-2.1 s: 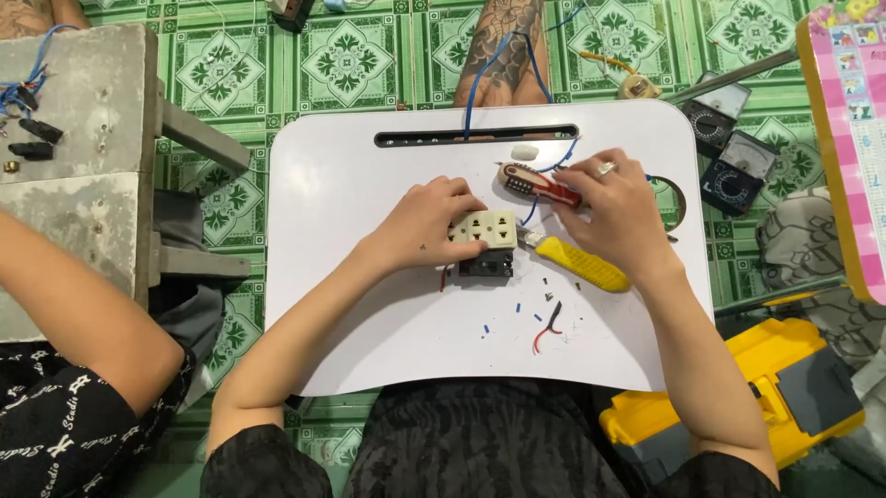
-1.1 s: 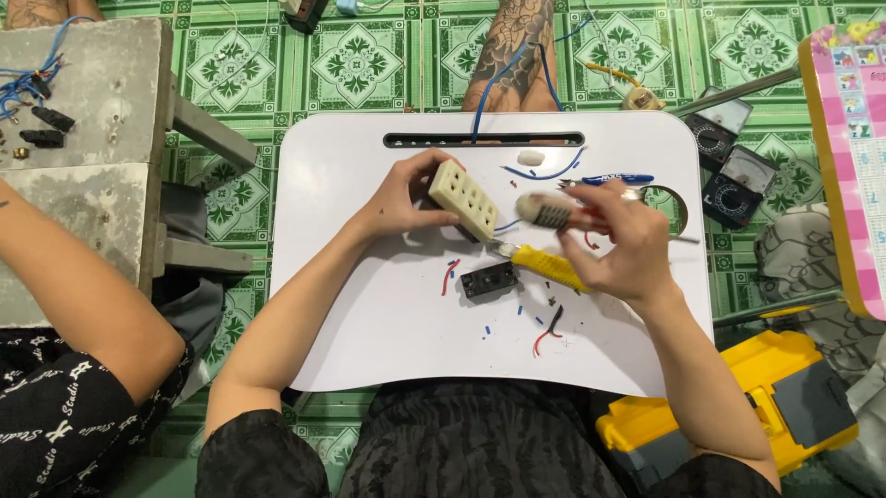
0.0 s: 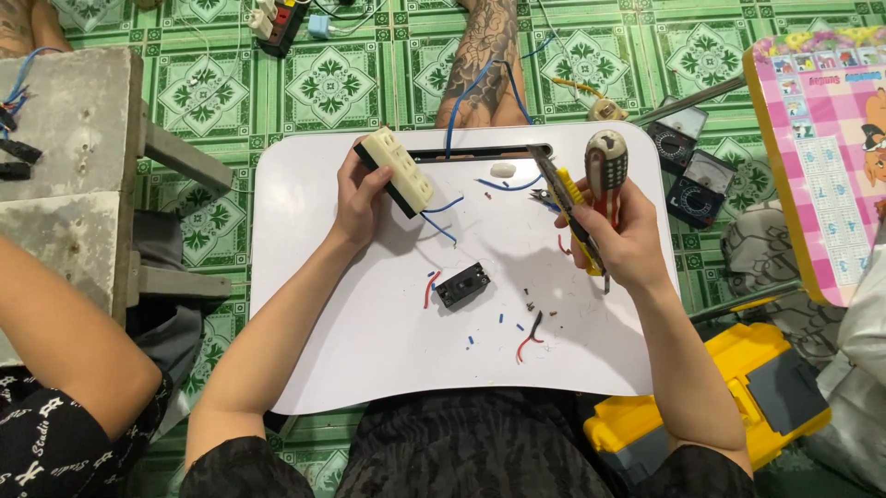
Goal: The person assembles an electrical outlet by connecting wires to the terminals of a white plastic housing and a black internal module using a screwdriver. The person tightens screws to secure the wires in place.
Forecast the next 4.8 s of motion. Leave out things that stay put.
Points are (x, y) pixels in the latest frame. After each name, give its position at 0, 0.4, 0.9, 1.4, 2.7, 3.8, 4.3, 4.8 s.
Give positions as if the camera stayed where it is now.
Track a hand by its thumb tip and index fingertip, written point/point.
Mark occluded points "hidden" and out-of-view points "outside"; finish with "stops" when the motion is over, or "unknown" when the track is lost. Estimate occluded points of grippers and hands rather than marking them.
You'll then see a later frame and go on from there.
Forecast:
black outlet base with blue wires: (386, 181) (387, 182) (389, 183) (368, 173) (387, 154) (387, 158) (377, 152) (375, 151)
stars-and-stripes screwdriver: (606, 194) (591, 196) (597, 192) (540, 222) (540, 255) (544, 224) (539, 225) (539, 219)
yellow utility knife: (573, 212) (564, 222) (572, 217) (520, 270) (514, 276) stops
left hand: (387, 164)/(390, 139) (389, 166)/(392, 140) (389, 166)/(393, 140) (357, 152)/(367, 118) (386, 166)/(406, 133) (384, 173)/(396, 131) (374, 163)/(386, 121) (373, 162)/(381, 120)
right hand: (578, 216)/(576, 194) (561, 235)/(561, 201) (574, 247)/(571, 196) (536, 241)/(543, 219) (538, 280)/(537, 247) (557, 238)/(537, 212) (537, 239)/(528, 211) (538, 231)/(567, 195)

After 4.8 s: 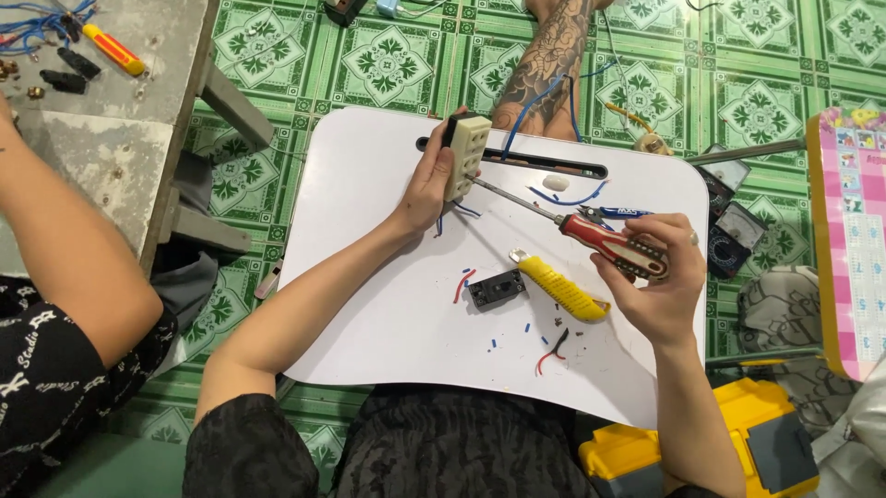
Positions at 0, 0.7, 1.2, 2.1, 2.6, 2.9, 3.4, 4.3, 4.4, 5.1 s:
cream outlet cover: (467, 156) (494, 198) (490, 217) (487, 219) (495, 220) (499, 220) (497, 221) (496, 217) (499, 219) (500, 231)
black outlet base with blue wires: (448, 138) (477, 210) hidden hidden hidden hidden hidden hidden hidden hidden
stars-and-stripes screwdriver: (598, 239) (639, 167) (574, 182) (558, 180) (561, 158) (568, 158) (555, 148) (559, 147) (557, 144) (527, 138)
left hand: (445, 149)/(461, 109) (491, 219)/(459, 178) (488, 236)/(504, 189) (482, 234)/(509, 213) (504, 214)/(515, 205) (513, 215)/(513, 208) (512, 210)/(514, 208) (520, 223)/(506, 207) (513, 210)/(519, 207) (515, 209)/(505, 213)
right hand: (595, 251)/(633, 221) (639, 155)/(676, 111) (570, 183)/(590, 136) (559, 178)/(586, 141) (583, 124)/(581, 122) (521, 160)/(575, 121) (531, 152)/(543, 122) (530, 141)/(546, 118) (533, 140)/(543, 117) (493, 161)/(581, 67)

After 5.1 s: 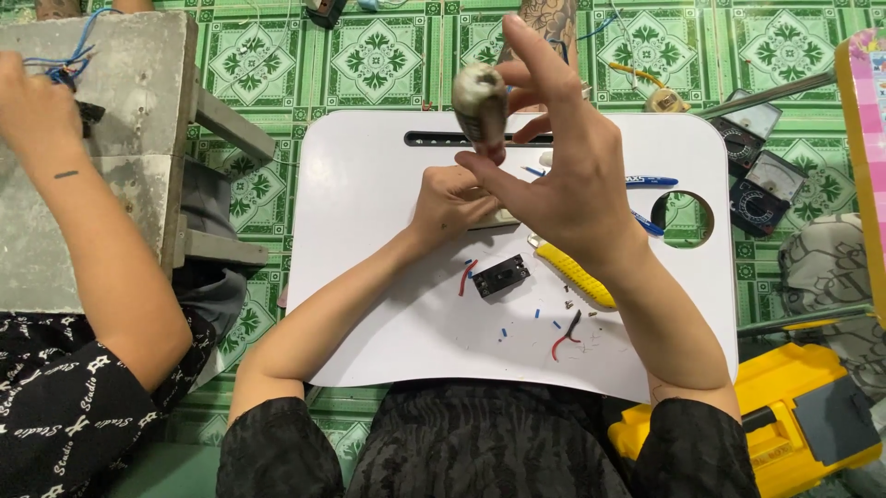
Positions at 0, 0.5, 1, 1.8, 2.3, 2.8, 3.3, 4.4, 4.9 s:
stars-and-stripes screwdriver: (483, 122) (511, 116) (526, 110) (541, 116) (503, 113) (500, 127) (499, 138) (474, 139) (498, 142)
left hand: (507, 192)/(496, 197) (490, 193)/(504, 181) (484, 204)/(501, 181) (493, 240)/(509, 183) (474, 228)/(496, 177) (476, 223)/(500, 188) (474, 223)/(504, 193) (474, 223)/(504, 202) (489, 221)/(504, 196)
right hand: (458, 150)/(519, 36) (478, 135)/(520, 42) (497, 122)/(544, 36) (506, 130)/(564, 35) (470, 134)/(507, 52) (484, 142)/(484, 74) (509, 120)/(497, 79) (497, 106)/(479, 86) (508, 126)/(515, 76)

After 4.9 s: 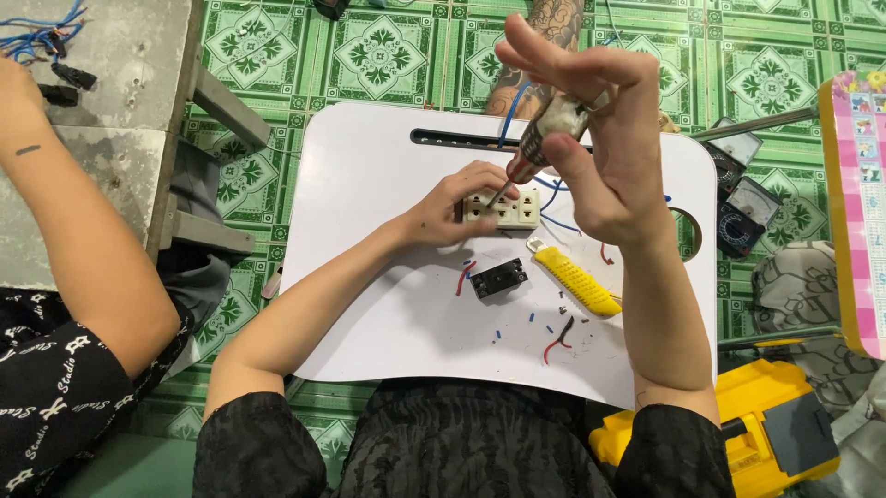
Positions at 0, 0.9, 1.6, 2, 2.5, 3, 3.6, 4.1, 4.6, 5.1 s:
stars-and-stripes screwdriver: (540, 142) (525, 133) (519, 128) (525, 135) (500, 125) (532, 133) (511, 123) (450, 119) (473, 121) (528, 123)
left hand: (499, 223)/(515, 199) (501, 203)/(496, 201) (507, 203)/(493, 199) (510, 206)/(496, 199) (492, 190)/(495, 181) (490, 197)/(503, 187) (503, 202)/(489, 189) (505, 213)/(498, 187) (489, 193)/(512, 167) (496, 197)/(489, 194)
right hand: (552, 128)/(566, 79) (485, 136)/(528, 102) (488, 133)/(526, 105) (492, 129)/(514, 104) (496, 134)/(503, 99) (486, 128)/(520, 74) (498, 131)/(506, 79) (496, 136)/(508, 85) (473, 164)/(484, 113) (507, 170)/(538, 138)

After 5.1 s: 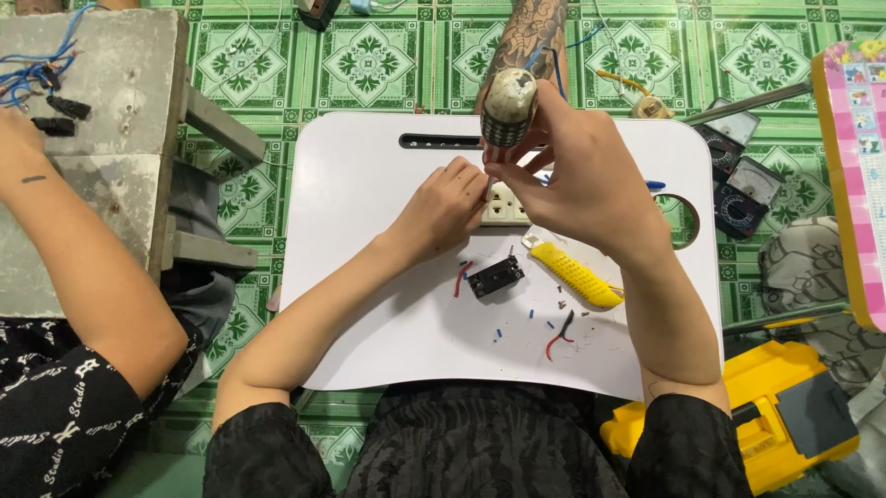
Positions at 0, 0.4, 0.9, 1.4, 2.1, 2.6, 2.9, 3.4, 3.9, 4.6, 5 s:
cream outlet cover: (496, 205) (499, 206) (500, 206) (499, 201) (489, 212) (489, 213) (473, 185) (451, 172) (400, 191) stops
black outlet base with blue wires: hidden hidden hidden hidden hidden hidden (485, 219) (485, 219) (485, 218) (494, 218) (465, 193)
stars-and-stripes screwdriver: (504, 122) (603, 111) (632, 110) (656, 105) (713, 116) (718, 114) (718, 116) (726, 121) (740, 119) (749, 144) (769, 187)
left hand: (487, 197)/(479, 194) (500, 229)/(524, 195) (502, 230)/(504, 172) (489, 222)/(496, 182) (502, 237)/(484, 201) (509, 242)/(486, 200) (492, 201)/(477, 172) (439, 145)/(451, 142) (498, 221)/(471, 195) (498, 235)/(484, 212) (484, 209)/(467, 191)
right hand: (488, 170)/(515, 136) (551, 157)/(585, 109) (583, 162)/(615, 110) (593, 152)/(642, 101) (645, 153)/(715, 80) (646, 154)/(714, 85) (651, 158)/(726, 76) (657, 161)/(735, 79) (668, 158)/(760, 69) (687, 165)/(770, 85) (720, 176)/(805, 151)

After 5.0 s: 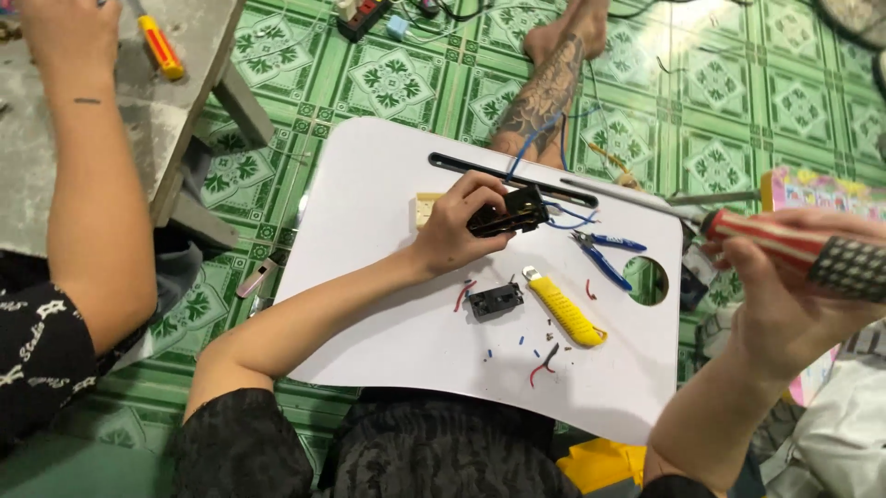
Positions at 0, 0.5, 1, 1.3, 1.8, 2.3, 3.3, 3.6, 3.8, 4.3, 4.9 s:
black outlet base with blue wires: (507, 212) (483, 178) (482, 176) (486, 174) stops
stars-and-stripes screwdriver: (775, 245) (688, 231) (607, 270) (615, 262) (616, 260) (612, 264) (611, 266) (606, 278) (605, 281) (605, 272) (616, 267)
left hand: (510, 231)/(500, 211) (502, 197)/(484, 155) (487, 185)/(489, 152) (484, 182)/(489, 147) (478, 183)/(486, 143) (492, 188)/(489, 144) (500, 200)/(497, 144) (500, 200)/(497, 145) (498, 199)/(498, 146) stops
right hand: (732, 232)/(804, 221) (694, 241)/(692, 220) (612, 284)/(605, 252) (605, 275)/(602, 240) (604, 272)/(600, 241) (598, 274)/(595, 242) (605, 268)/(587, 266) (612, 265)/(591, 285) (610, 265)/(587, 291) (605, 272)/(591, 267) (597, 277)/(610, 250)

